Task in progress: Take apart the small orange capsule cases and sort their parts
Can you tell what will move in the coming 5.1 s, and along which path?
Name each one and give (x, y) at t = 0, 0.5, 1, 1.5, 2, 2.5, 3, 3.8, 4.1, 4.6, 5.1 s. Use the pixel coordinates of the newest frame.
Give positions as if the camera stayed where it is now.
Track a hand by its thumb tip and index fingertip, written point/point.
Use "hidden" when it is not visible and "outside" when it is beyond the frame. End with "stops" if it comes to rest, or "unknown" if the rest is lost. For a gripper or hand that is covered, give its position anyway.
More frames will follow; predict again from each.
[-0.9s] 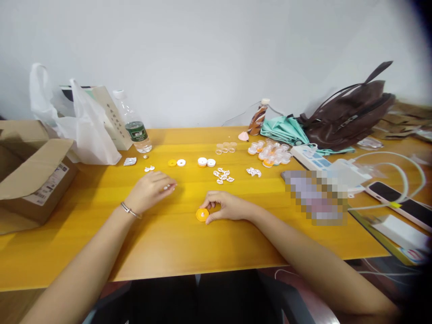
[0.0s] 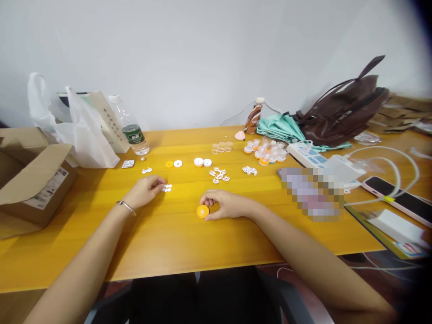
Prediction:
left hand: (164, 185)/(165, 185) (207, 211)/(207, 211) (205, 208)/(204, 209) (206, 210)/(205, 210) (204, 210)/(206, 209) (207, 209)/(207, 208) (206, 209)/(206, 208) (143, 178)/(140, 177) (149, 186)/(147, 186) (150, 188)/(150, 187) (157, 182)/(155, 183)
right hand: (208, 219)/(203, 208) (210, 218)/(209, 208) (210, 217)/(210, 206) (210, 220)/(211, 206) (210, 218)/(211, 206) (209, 218)/(211, 205) (209, 218)/(211, 206) (211, 217)/(207, 205) (212, 215)/(206, 205) (213, 216)/(206, 204) (219, 213)/(207, 201)

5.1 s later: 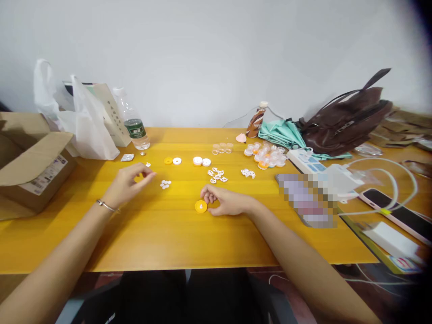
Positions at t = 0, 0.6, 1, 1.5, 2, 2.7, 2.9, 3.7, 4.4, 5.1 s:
flat orange plastic disc: (200, 206) (199, 201) (164, 159) (168, 160) stops
small white round plastic piece: hidden (202, 208) (202, 208) (202, 208) (201, 208) hidden hidden (143, 163) hidden hidden
left hand: (154, 177)/(152, 178) (198, 204)/(198, 196) (165, 162)/(165, 156) (188, 182)/(189, 179) (202, 208)/(203, 210) (199, 202)/(198, 203) (173, 173)/(175, 174) (139, 164)/(142, 161) (191, 226)/(191, 202) (200, 215)/(194, 206)
right hand: (213, 213)/(202, 200) (213, 210)/(205, 198) (211, 207)/(205, 198) (211, 205)/(205, 199) (208, 194)/(207, 193) (258, 162)/(265, 155) (259, 160)/(264, 152) (195, 213)/(193, 196) (197, 226)/(198, 200) (191, 206)/(198, 197)

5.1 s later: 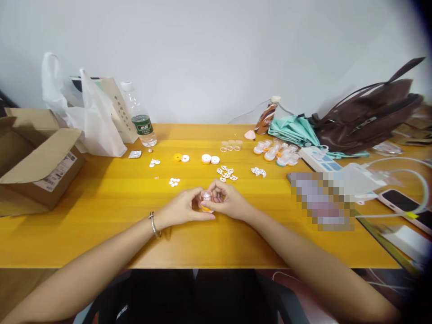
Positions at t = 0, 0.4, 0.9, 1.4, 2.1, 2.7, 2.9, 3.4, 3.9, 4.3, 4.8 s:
clear capsule dome lid: (207, 197) (210, 196) (210, 197) (210, 202) (210, 198) (210, 198) (209, 197) (226, 172) (238, 155) hidden hidden
left hand: (212, 216)/(205, 206) (216, 211)/(207, 210) (214, 216)/(211, 213) (213, 219)/(213, 212) (211, 214)/(210, 210) stops
right hand: (203, 206)/(210, 197) (203, 203)/(214, 195) (212, 207)/(208, 188) (206, 208)/(208, 190) (206, 205)/(208, 187) (205, 206)/(207, 191) (204, 206)/(207, 191) (209, 200)/(210, 191) (237, 159)/(241, 149) (229, 152)/(238, 146) (203, 200)/(214, 205)

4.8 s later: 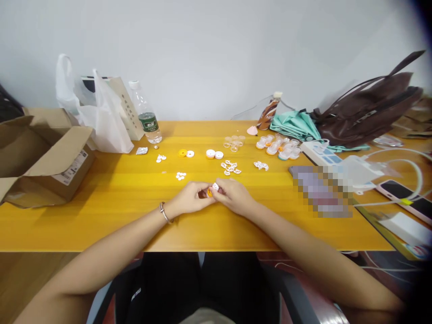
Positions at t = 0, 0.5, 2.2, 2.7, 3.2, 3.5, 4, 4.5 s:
white plastic capsule core: (215, 187) (223, 173) (212, 176) (212, 176) (213, 171) (212, 174) (209, 176) (211, 180)
left hand: (218, 199)/(215, 199) (217, 209)/(218, 200) unknown
right hand: (211, 189)/(220, 195) (220, 176)/(215, 169) (214, 178)/(220, 173) (214, 178)/(218, 175) (218, 177)/(219, 171) (217, 178)/(219, 173) (212, 179)/(217, 175) (211, 179)/(212, 177)

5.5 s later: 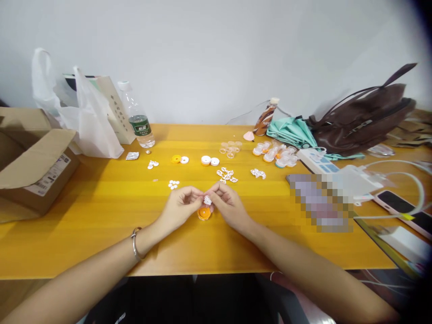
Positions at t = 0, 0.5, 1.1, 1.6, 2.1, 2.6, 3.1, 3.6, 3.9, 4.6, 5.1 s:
white plastic capsule core: (207, 200) (205, 196) (206, 193) (204, 194) (199, 188) (203, 190) (206, 197) (211, 202) (210, 199) (205, 195) (201, 192)
left hand: (207, 198)/(207, 200) (205, 195)/(204, 196) (206, 200)/(210, 191) (204, 201)/(205, 194) (199, 193)/(204, 183) (203, 194)/(206, 181) (207, 199)/(207, 188) (209, 200)/(206, 210) (208, 200)/(207, 208) (205, 197)/(207, 205) (202, 197)/(203, 202)
right hand: (206, 193)/(208, 198) (206, 189)/(210, 189) (207, 195)/(211, 192) (205, 197)/(210, 195) (228, 169)/(227, 169) (224, 173)/(223, 170) (209, 197)/(208, 197) (213, 196)/(220, 199) (212, 194)/(218, 197) (211, 189)/(210, 191) (207, 204)/(208, 195)

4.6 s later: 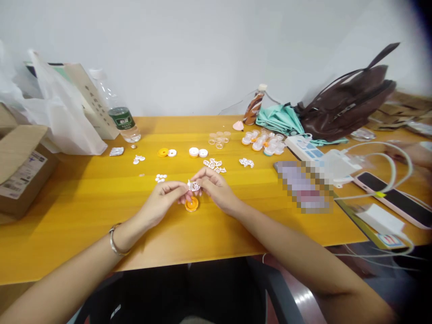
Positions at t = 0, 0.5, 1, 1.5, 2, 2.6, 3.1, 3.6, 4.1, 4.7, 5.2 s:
white plastic capsule core: (191, 186) (186, 184) (187, 187) (178, 178) (178, 180) (177, 183) (183, 187) (227, 172) (253, 163) stops
left hand: (190, 188)/(193, 196) (187, 189)/(188, 193) (189, 191)/(189, 199) (181, 181)/(181, 187) (182, 185)/(179, 193) (182, 187)/(177, 197) (187, 189)/(177, 200) (183, 179)/(176, 197) (186, 187)/(182, 193) (192, 213)/(192, 202) (190, 211)/(191, 202)
right hand: (196, 180)/(196, 182) (191, 195)/(192, 186) (194, 196)/(196, 195) (216, 157)/(214, 159) (210, 169)/(211, 168) (197, 174)/(198, 180) (188, 190)/(192, 188) unknown

